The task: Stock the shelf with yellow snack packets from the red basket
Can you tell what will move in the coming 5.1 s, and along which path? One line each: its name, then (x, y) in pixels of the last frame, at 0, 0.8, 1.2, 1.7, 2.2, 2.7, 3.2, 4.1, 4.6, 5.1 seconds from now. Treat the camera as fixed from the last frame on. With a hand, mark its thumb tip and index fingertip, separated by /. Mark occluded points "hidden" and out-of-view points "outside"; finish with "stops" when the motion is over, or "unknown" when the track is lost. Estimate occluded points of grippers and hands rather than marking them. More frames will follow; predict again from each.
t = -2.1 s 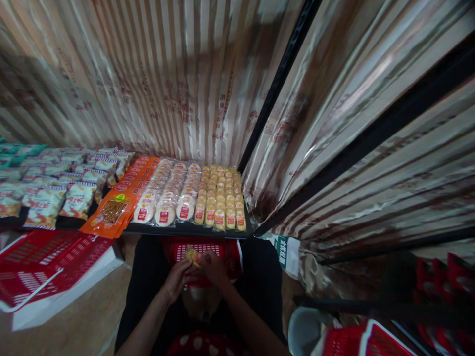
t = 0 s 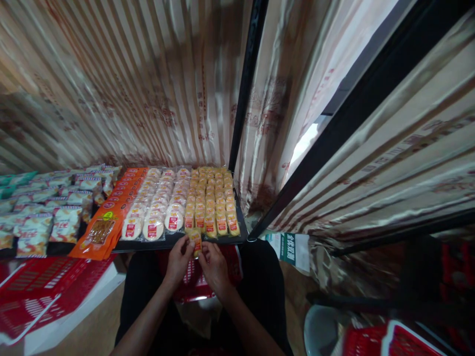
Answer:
yellow snack packet with red label: (196, 241) (200, 233) (198, 231) (200, 227) (200, 227) (200, 227) (200, 227) hidden hidden hidden
left hand: (193, 243)/(191, 236) (194, 233)/(192, 227) (197, 240)/(191, 228) (200, 237)/(193, 223) (199, 235)/(196, 219) (199, 235)/(193, 219) (198, 235)/(193, 219) (205, 222)/(202, 208) stops
right hand: (202, 254)/(199, 247) (203, 248)/(202, 234) (203, 249)/(201, 235) (219, 233)/(221, 219) (211, 224)/(223, 210) (211, 224)/(222, 210) (211, 223)/(223, 211) (211, 219)/(224, 205) (211, 219)/(223, 206) (216, 217)/(225, 203)

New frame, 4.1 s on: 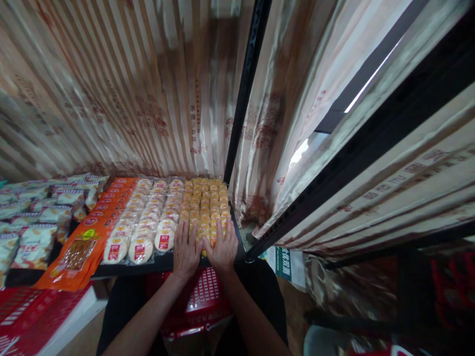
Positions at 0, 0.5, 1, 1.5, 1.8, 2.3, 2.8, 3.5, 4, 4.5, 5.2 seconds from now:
right hand: (206, 237)/(219, 221) (206, 237)/(219, 222) (211, 235)/(221, 220) (208, 234)/(217, 219) (210, 234)/(221, 218) (210, 234)/(220, 219) (212, 235)/(221, 221) (211, 235)/(222, 222) (208, 238)/(222, 219) (210, 241)/(224, 224) (192, 213)/(194, 204)

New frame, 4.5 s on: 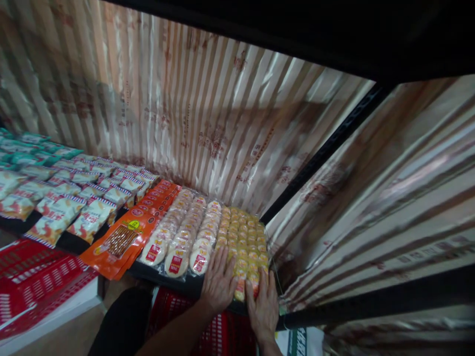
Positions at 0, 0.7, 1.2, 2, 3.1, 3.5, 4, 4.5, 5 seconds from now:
left hand: (236, 279)/(236, 257) (236, 278)/(237, 257) (236, 280)/(236, 256) (132, 231)/(137, 219) (128, 240)/(134, 225) (130, 244)/(135, 227) (132, 244)/(136, 227) (115, 247)/(121, 227) (62, 222)/(50, 200)
right hand: (249, 285)/(262, 271) (233, 245)/(234, 235) (234, 243)/(234, 233) (149, 236)/(149, 226) (132, 231)/(133, 224) (132, 225)/(134, 221) (136, 225)/(140, 218) (135, 221)/(139, 215) (90, 219)/(112, 209)

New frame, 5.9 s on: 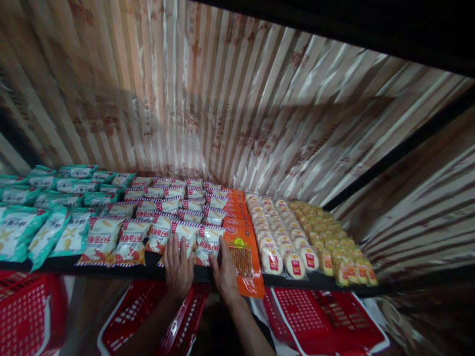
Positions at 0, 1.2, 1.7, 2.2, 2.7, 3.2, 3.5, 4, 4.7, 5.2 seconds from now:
left hand: (191, 253)/(185, 238) (194, 256)/(188, 242) (194, 257)/(191, 244) (194, 257)/(188, 243) (194, 256)/(188, 242) (234, 292)/(241, 273) (240, 277)/(242, 258) (235, 268)/(237, 252) (242, 262)/(239, 242) (242, 259)/(239, 244)
right hand: (213, 254)/(220, 237) (232, 263)/(237, 248) (233, 252)/(236, 240) (235, 254)/(238, 243) (236, 254)/(239, 243) (240, 259)/(244, 246) (242, 260)/(245, 247) (243, 258)/(245, 247) (244, 242)/(239, 235) (245, 240)/(240, 233)

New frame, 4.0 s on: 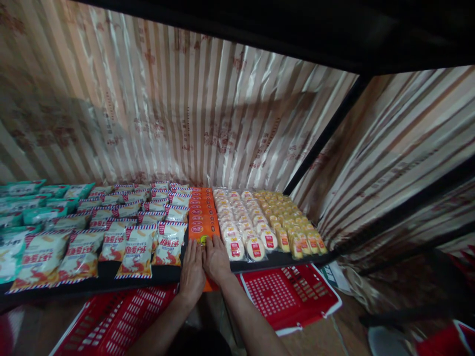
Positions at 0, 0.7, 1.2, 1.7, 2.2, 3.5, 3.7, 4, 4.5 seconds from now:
left hand: (198, 261)/(200, 244) (206, 253)/(203, 235) (205, 251)/(202, 236) (207, 253)/(206, 236) (208, 253)/(206, 238) (208, 253)/(205, 233) (204, 253)/(203, 236) stops
right hand: (204, 248)/(207, 238) (206, 233)/(203, 228) (206, 231)/(204, 226) (206, 212)/(202, 212) (197, 207)/(194, 202) (200, 234)/(199, 223) (207, 249)/(204, 238) (211, 259)/(207, 248) (210, 261)/(206, 246)

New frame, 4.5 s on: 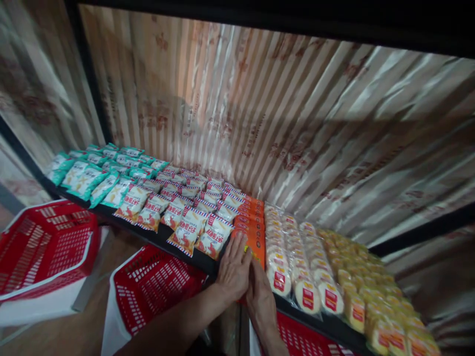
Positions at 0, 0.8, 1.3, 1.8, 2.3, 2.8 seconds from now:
left hand: (247, 263)/(249, 248) (187, 247)/(190, 228) (148, 238)/(150, 220) (113, 233)/(124, 217) (107, 291)/(123, 283) unknown
right hand: (250, 277)/(248, 259) (213, 266)/(213, 249) (172, 266)/(172, 246) (136, 232)/(144, 220) (124, 317)/(123, 315) (103, 303)/(99, 309)

